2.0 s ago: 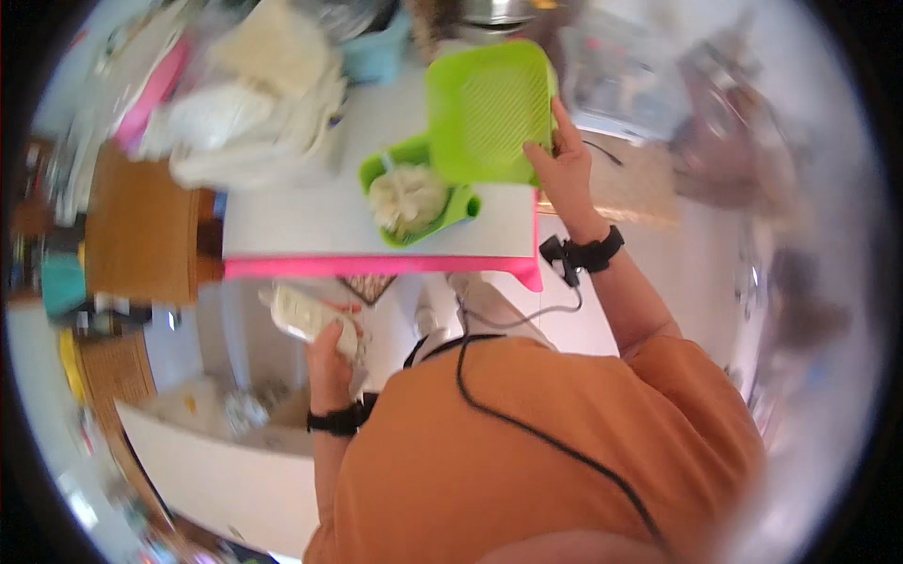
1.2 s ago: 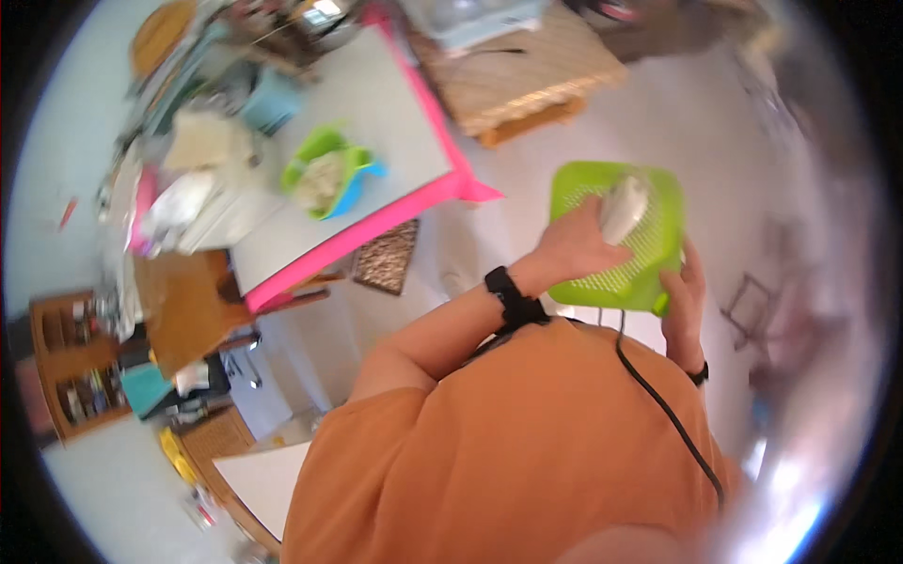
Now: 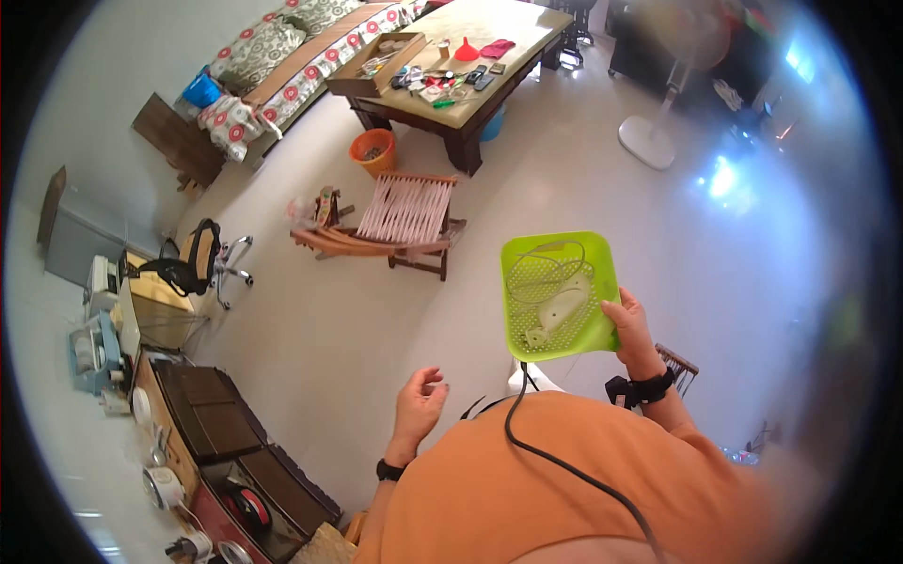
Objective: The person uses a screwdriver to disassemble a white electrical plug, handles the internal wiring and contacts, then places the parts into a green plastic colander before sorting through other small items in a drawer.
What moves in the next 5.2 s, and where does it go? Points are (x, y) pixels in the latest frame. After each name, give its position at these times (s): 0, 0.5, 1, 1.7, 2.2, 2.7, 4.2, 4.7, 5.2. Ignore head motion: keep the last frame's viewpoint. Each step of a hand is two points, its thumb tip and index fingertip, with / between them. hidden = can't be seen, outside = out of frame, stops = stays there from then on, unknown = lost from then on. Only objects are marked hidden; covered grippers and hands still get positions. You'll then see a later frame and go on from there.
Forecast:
green plastic colander: (560, 295) (530, 166) (531, 98) (510, 58) (499, 95) (490, 121) (456, 126) (447, 129) (447, 131)
white power strip with cord: (563, 303) (536, 172) (533, 106) (510, 63) (496, 97) (489, 121) (459, 127) (448, 129) (450, 131)
small white plug adapter: hidden hidden hidden (445, 81) (445, 81) hidden (454, 138) (444, 139) (444, 137)
coiled white USB cable: hidden hidden (456, 91) (456, 91) (456, 91) (456, 91) (450, 69) (431, 134) (432, 134)
left hand: (444, 388)/(436, 372) (448, 225)/(438, 216) (436, 128)/(436, 129) (435, 72)/(433, 75) (425, 78)/(430, 75) (442, 97)/(448, 91) (448, 74)/(449, 73) (429, 94)/(432, 91) (432, 88)/(432, 87)
right hand: (599, 307)/(595, 286) (566, 162)/(563, 160) (561, 92)/(556, 96) (532, 59)/(530, 61) (509, 95)/(512, 97) (496, 122)/(502, 123) (471, 132)/(477, 129) (461, 134)/(466, 131) (462, 135)/(467, 132)

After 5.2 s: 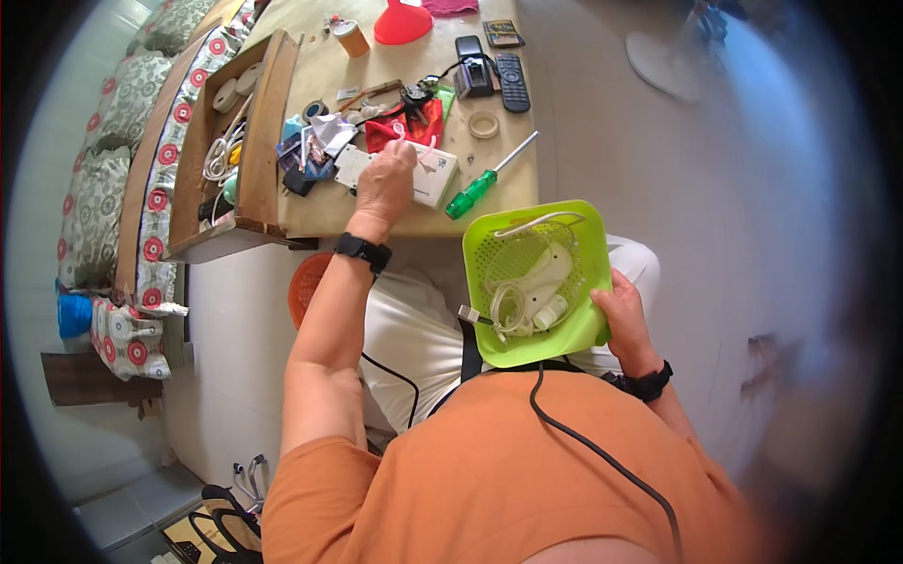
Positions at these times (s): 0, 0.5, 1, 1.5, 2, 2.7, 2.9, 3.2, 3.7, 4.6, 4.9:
green plastic colander: (538, 282) (537, 275) (548, 277) (545, 270) (557, 267) (547, 256) (541, 259) (535, 264) (597, 255) (545, 279) (567, 272)
short pink cable: (413, 147) (518, 238) (535, 243) (541, 230) hidden hidden hidden hidden hidden hidden hidden
square white router box: (427, 175) (427, 175) (427, 175) (446, 158) (556, 281) (546, 253) (541, 256) (548, 261) (597, 242) (560, 248) (547, 250)
white circuit breaker: (351, 168) (351, 168) (351, 168) (351, 168) (351, 168) (362, 160) (381, 166) (518, 288) (597, 291) (543, 314) (565, 307)
black power adapter: (298, 182) (298, 182) (298, 182) (298, 182) (298, 182) (298, 182) (298, 182) (298, 182) (283, 164) (515, 253) (578, 238)
left hand: (408, 161)/(408, 159) (505, 318)/(513, 309) (401, 182)/(427, 139) (428, 187)/(432, 133) (540, 293)/(553, 239) (370, 179)/(341, 163) (386, 191)/(365, 169) (499, 291)/(511, 243) (323, 184)/(291, 160) (513, 283)/(504, 220) (471, 229)/(464, 205)
right hand: (593, 293)/(585, 264) (593, 291)/(585, 263) (602, 291)/(593, 264) (600, 289)/(593, 261) (600, 287)/(590, 265) (605, 271)/(596, 249) (599, 271)/(591, 247) (589, 276)/(578, 252) (650, 278)/(639, 258) (596, 287)/(587, 256) (623, 288)/(614, 260)

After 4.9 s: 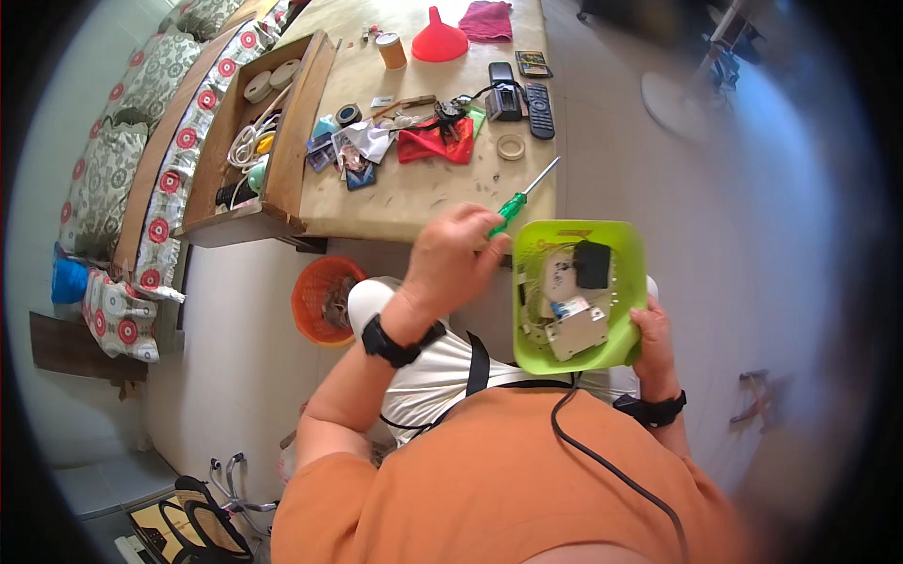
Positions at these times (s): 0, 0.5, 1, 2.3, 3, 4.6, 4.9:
green plastic colander: (578, 296) (635, 304) (640, 310) stops
square white router box: (562, 274) (623, 286) (630, 293) stops
white circuit breaker: (576, 329) (628, 332) (632, 336) stops
black power adapter: (593, 264) (648, 278) (653, 282) stops
red cloth pouch: (435, 141) (435, 141) (432, 186) (418, 187) (434, 190) (431, 176) (431, 176)
black strap cord: (471, 99) (471, 99) (449, 134) (449, 136) (449, 136) (437, 137) (431, 148)
bunch of keys: (449, 113) (449, 113) (437, 153) (438, 149) (438, 149) (422, 145) (439, 153)
small green packet: (476, 121) (476, 121) (467, 157) stops
small whitish plastic bag: (368, 140) (368, 140) (368, 140) (313, 146) (340, 181) stops
left hand: (498, 245)/(493, 222) (470, 176)/(458, 135) (417, 184)/(403, 170) (307, 153)/(309, 152) (435, 165)/(419, 154) (409, 143)/(412, 128) (414, 173)/(408, 141)
right hand: (630, 313)/(623, 287) (676, 325)/(670, 302) (679, 323)/(672, 307) stops

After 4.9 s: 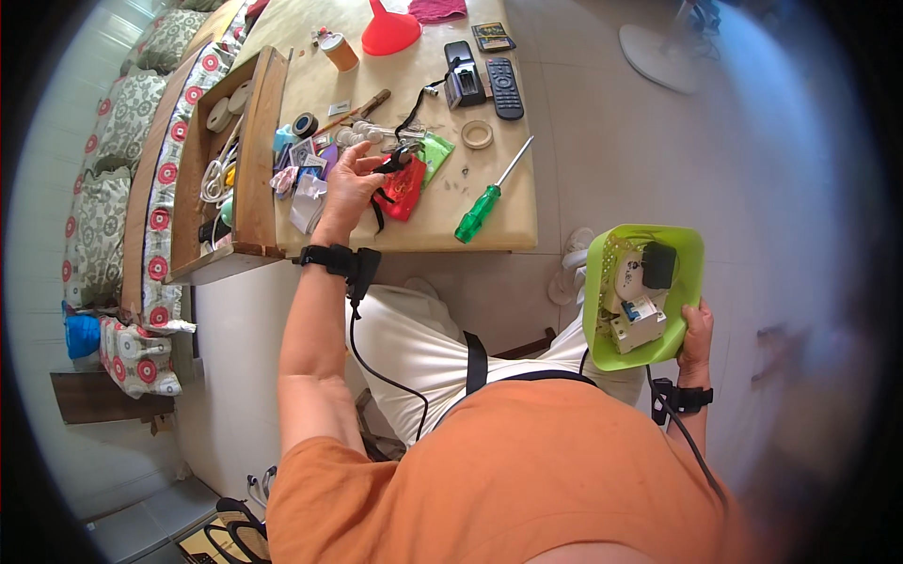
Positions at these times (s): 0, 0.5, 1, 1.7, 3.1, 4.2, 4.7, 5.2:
black strap cord: (395, 148) (365, 140) (366, 98) (383, 96) hidden hidden hidden hidden
green-handled screwdriver: (491, 193) (491, 193) (491, 193) (491, 193) (491, 193) (357, 144) (357, 152) (357, 152)
left hand: (382, 177)/(372, 144) (346, 143)/(348, 139) (368, 96)/(361, 103) (385, 95)/(385, 100) (338, 242)/(332, 230) (364, 164)/(351, 146) (426, 113)/(427, 110) (403, 139)/(406, 135)

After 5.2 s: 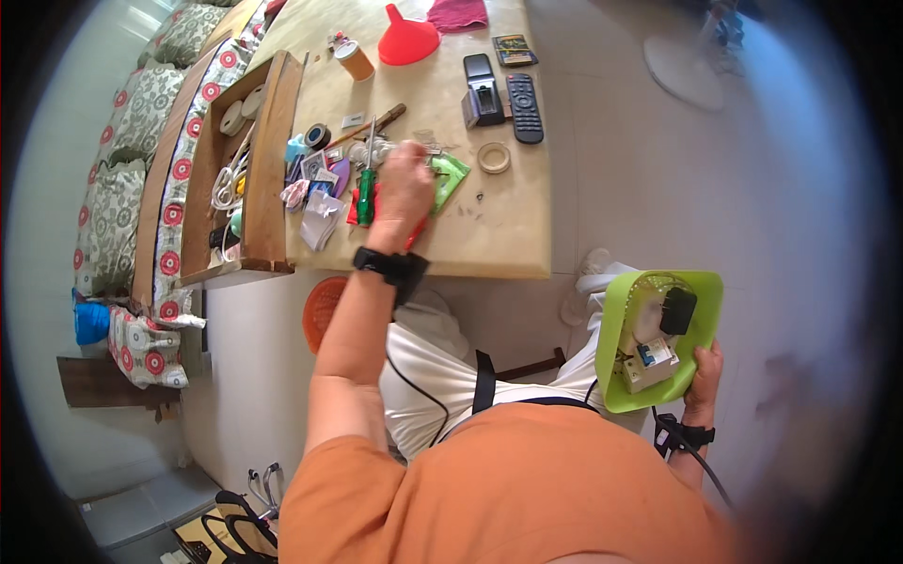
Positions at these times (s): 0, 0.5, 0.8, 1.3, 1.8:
left hand: (413, 160)/(417, 155) (406, 131)/(398, 121) (470, 107)/(452, 102) (485, 104)/(458, 96) (476, 118)/(452, 96)

